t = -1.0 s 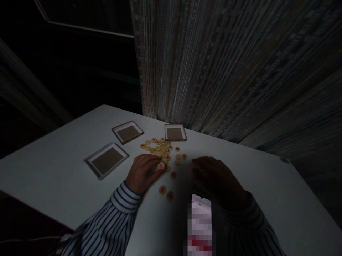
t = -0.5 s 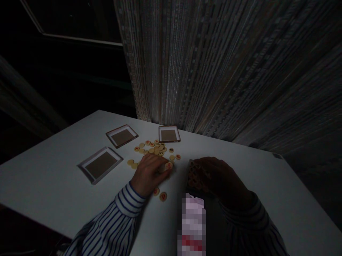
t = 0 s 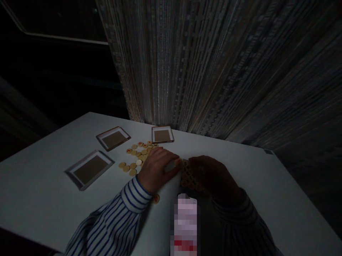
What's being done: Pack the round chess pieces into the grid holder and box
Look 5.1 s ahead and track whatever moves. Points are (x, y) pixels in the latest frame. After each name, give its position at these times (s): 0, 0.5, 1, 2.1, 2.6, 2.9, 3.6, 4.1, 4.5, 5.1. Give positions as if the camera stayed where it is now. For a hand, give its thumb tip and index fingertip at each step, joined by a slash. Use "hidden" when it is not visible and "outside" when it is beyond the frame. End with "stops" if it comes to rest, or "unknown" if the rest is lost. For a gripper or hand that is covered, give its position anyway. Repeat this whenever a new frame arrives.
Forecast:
left hand: (179, 164)/(179, 160) (190, 166)/(189, 160) (193, 162)/(196, 157) (191, 159)/(193, 159) (184, 164)/(186, 162) (183, 166)/(184, 162) stops
right hand: (193, 166)/(188, 161) (194, 163)/(191, 161) (200, 159)/(197, 158) (196, 165)/(192, 160) (196, 175)/(189, 168) (193, 175)/(191, 175) (191, 175)/(191, 177) stops

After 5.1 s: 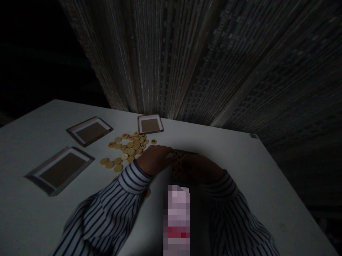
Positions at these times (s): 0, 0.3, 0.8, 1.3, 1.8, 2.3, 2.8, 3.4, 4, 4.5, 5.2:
left hand: (174, 158)/(174, 152) (172, 157)/(173, 151) (167, 140)/(168, 142) (142, 142)/(144, 141) (108, 150)/(112, 148) (98, 155)/(104, 152) (103, 152)/(108, 150) (108, 156)/(112, 155) (107, 158)/(113, 156) (99, 157)/(105, 154) (96, 156)/(102, 153)
right hand: (185, 167)/(183, 169) (186, 163)/(184, 162) (193, 147)/(189, 149) (192, 151)/(187, 151) (184, 156)/(180, 156) (171, 162)/(166, 159) (162, 163)/(160, 161) (149, 166)/(150, 163) (139, 165)/(145, 166) (138, 165)/(144, 165) (144, 163)/(142, 159)

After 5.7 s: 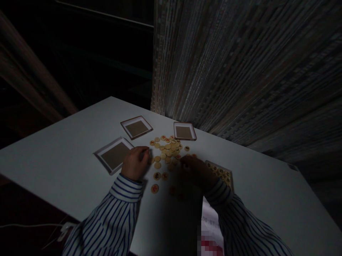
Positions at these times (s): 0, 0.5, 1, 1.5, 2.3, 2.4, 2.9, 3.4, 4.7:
round wooden chess piece with red character: hidden hidden hidden hidden (172, 165) (172, 164) (168, 161) (164, 161) (197, 159)
left hand: (148, 151)/(149, 149) (148, 151)/(150, 150) (149, 151)/(150, 150) (150, 152)/(152, 151) (169, 164)/(171, 160) (171, 166)/(172, 161) (169, 162)/(169, 157) (168, 163)/(165, 159) (203, 162)/(196, 154)
right hand: (183, 167)/(180, 164) (182, 168)/(178, 163) (181, 167)/(177, 164) (181, 165)/(179, 165) (172, 170)/(173, 167) (171, 170)/(171, 167) (181, 171)/(181, 164) (194, 170)/(194, 163) (230, 169)/(224, 167)

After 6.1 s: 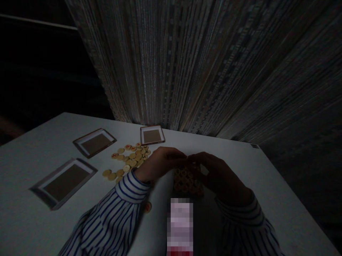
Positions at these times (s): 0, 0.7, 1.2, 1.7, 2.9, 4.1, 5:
left hand: (186, 162)/(188, 161) (174, 167)/(175, 165) (174, 172)/(176, 168) (175, 174)/(177, 171) (172, 176)/(176, 170) (172, 167)/(172, 171) (100, 175)/(100, 174)
right hand: (190, 169)/(186, 162) (195, 173)/(190, 168) (198, 177)/(191, 173) (193, 178)/(188, 175) (190, 180)/(190, 179) (200, 163)/(197, 163) (207, 189)/(201, 183)

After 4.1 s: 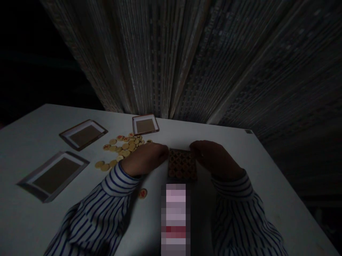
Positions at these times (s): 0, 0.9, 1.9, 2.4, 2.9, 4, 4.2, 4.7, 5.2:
left hand: (165, 155)/(166, 159) (86, 167)/(88, 166) (87, 183)/(94, 179) (88, 183)/(95, 180) (83, 146)/(90, 145) (110, 176)/(117, 170) (112, 174)/(120, 169) (112, 173)/(120, 167) (110, 173)/(119, 165)
right hand: (193, 150)/(191, 150) (200, 174)/(195, 169) (185, 186)/(182, 179) (180, 192)/(177, 186) (184, 191)/(181, 184) (145, 163)/(141, 162) (142, 165)/(139, 164) (142, 170)/(138, 169) (143, 172)/(140, 172)

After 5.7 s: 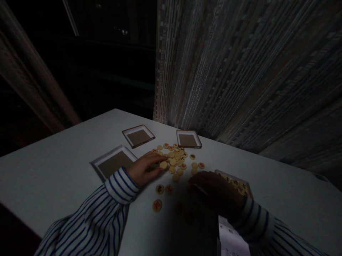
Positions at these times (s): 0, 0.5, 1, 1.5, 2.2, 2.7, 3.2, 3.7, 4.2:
round wooden chess piece with black character: (164, 165) (164, 160) (162, 161) (161, 163) (163, 164) (165, 167) (166, 172) (165, 175) (162, 178)
left hand: (162, 168)/(168, 161) (162, 163)/(167, 158) (163, 162)/(164, 158) (161, 164)/(163, 160) (165, 164)/(166, 160) (166, 170)/(166, 163) (153, 153)/(155, 151) (151, 155)/(155, 154) (152, 157)/(157, 155)
right hand: (194, 187)/(188, 185) (193, 187)/(187, 186) (191, 187)/(184, 185) (188, 187)/(182, 185) (180, 178)/(177, 175) (164, 171)/(165, 165) (167, 174)/(167, 170) (166, 177)/(164, 173) (173, 171)/(172, 168)

